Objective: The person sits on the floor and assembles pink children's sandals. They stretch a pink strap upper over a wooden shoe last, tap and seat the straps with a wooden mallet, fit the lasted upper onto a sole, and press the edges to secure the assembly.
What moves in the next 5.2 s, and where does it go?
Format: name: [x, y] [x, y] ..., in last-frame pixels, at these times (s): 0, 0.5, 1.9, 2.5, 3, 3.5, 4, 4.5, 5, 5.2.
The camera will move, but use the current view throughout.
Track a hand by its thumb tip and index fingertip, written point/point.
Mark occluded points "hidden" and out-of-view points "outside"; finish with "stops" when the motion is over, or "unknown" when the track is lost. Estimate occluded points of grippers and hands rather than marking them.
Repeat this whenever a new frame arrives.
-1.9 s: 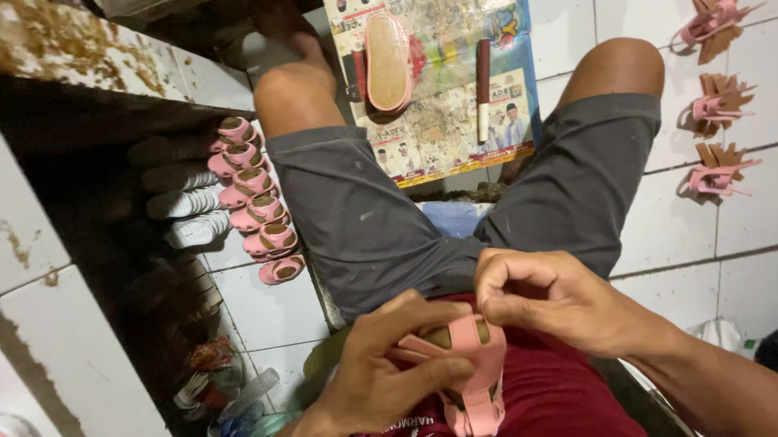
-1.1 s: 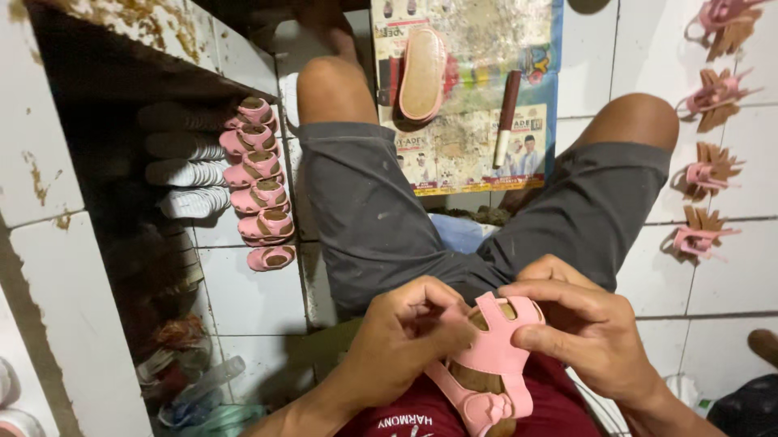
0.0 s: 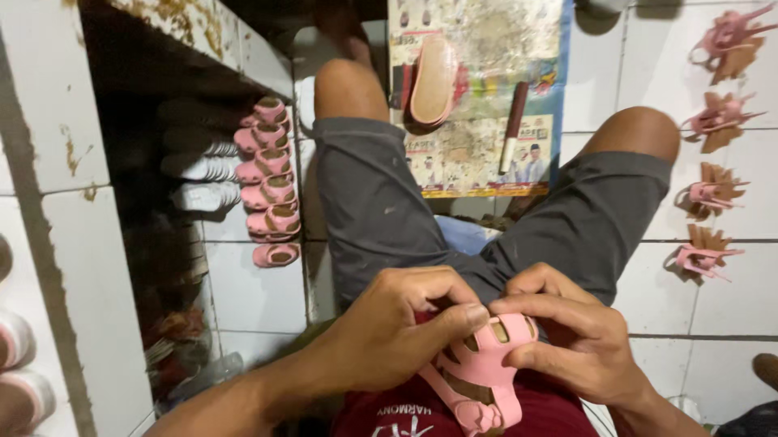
pink sandal upper on wooden last: [484, 370] [492, 377] [473, 199] [456, 206] [485, 144] [411, 172] [390, 180] [394, 183] stops
left hand: [477, 324]/[475, 329] [482, 325]/[507, 291] [473, 217]/[479, 186] [439, 210]/[438, 176] [493, 191]/[475, 174] [402, 192]/[393, 177] [391, 183]/[391, 170] [391, 182]/[390, 172] [396, 193]/[396, 180] [394, 189]/[394, 176]
right hand: [512, 366]/[500, 310] [523, 388]/[536, 276] [499, 237]/[517, 192] [477, 256]/[502, 214] [531, 180]/[520, 157] [439, 202]/[446, 161] [400, 168]/[405, 161] [405, 166]/[407, 164] [400, 177]/[413, 173] [405, 173]/[412, 170]

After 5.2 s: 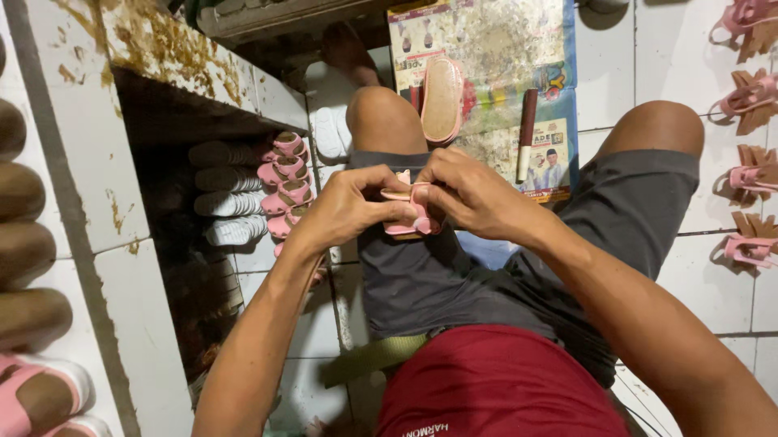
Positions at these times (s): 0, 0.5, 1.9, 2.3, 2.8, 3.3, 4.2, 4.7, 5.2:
pink sandal upper on wooden last: [408, 209] [411, 207] [434, 242] [436, 240] [452, 191] [444, 185] [444, 180] [424, 204] [423, 214]
left hand: [411, 210]/[410, 197] [408, 207]/[405, 196] [422, 263]/[407, 252] [422, 268]/[407, 254] [415, 233]/[433, 227] [403, 218]/[454, 197] [424, 230]/[406, 214] [418, 228]/[399, 220] [419, 237]/[402, 227]
right hand: [420, 195]/[427, 190] [422, 190]/[420, 184] [427, 226]/[418, 206] [433, 215]/[422, 193] [448, 156]/[434, 149] [435, 140]/[427, 155] [471, 181]/[466, 116] [416, 188]/[409, 175] [441, 223]/[418, 202]

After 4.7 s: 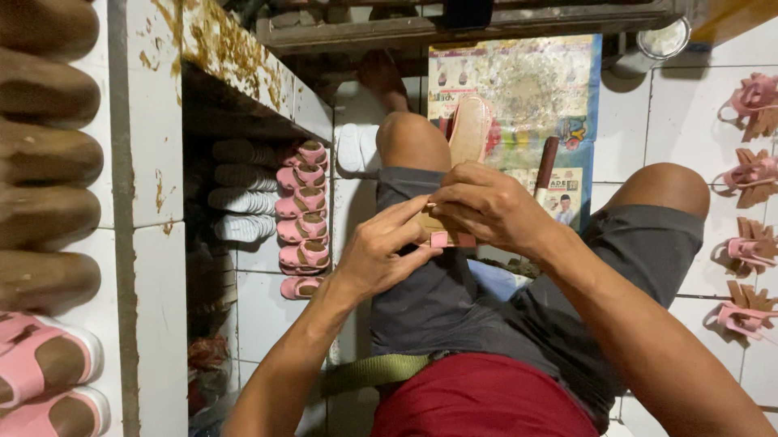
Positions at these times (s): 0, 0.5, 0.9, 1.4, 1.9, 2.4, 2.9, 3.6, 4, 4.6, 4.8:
pink sandal upper on wooden last: [445, 228] [442, 238] [439, 230] [498, 191] [478, 200] [452, 195] [441, 194] [438, 211] [445, 220] [446, 267] [449, 283]
left hand: [435, 250]/[419, 240] [435, 260]/[420, 247] [438, 260]/[423, 235] [482, 245]/[445, 184] [474, 240]/[458, 174] [439, 199]/[447, 161] [419, 164]/[442, 151] [444, 190]/[444, 176] [459, 219]/[446, 205] [452, 310]/[426, 229] [409, 263]/[451, 216]
right hand: [439, 213]/[434, 199] [458, 249]/[440, 226] [470, 240]/[459, 219] [514, 226]/[490, 188] [495, 227]/[474, 204] [487, 199]/[467, 155] [479, 174]/[458, 140] [466, 196]/[452, 167] [460, 226]/[458, 208] [469, 286]/[465, 255] [488, 270]/[480, 238]

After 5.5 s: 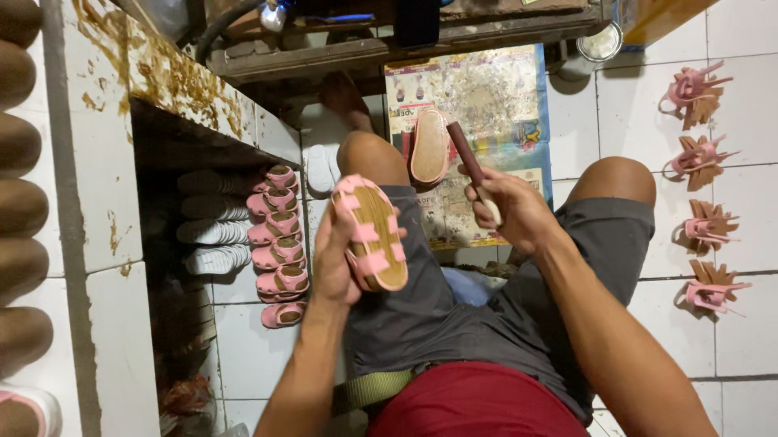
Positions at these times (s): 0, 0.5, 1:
pink sandal upper on wooden last: [370, 233] [386, 195] [392, 200]
maroon stick mallet with white handle: [474, 172] [431, 220] [447, 218]
left hand: [346, 215]/[367, 184] [386, 165]/[392, 149] [399, 175]/[401, 154]
right hand: [486, 179]/[463, 168] [445, 228]/[432, 202] [450, 229]/[441, 203]

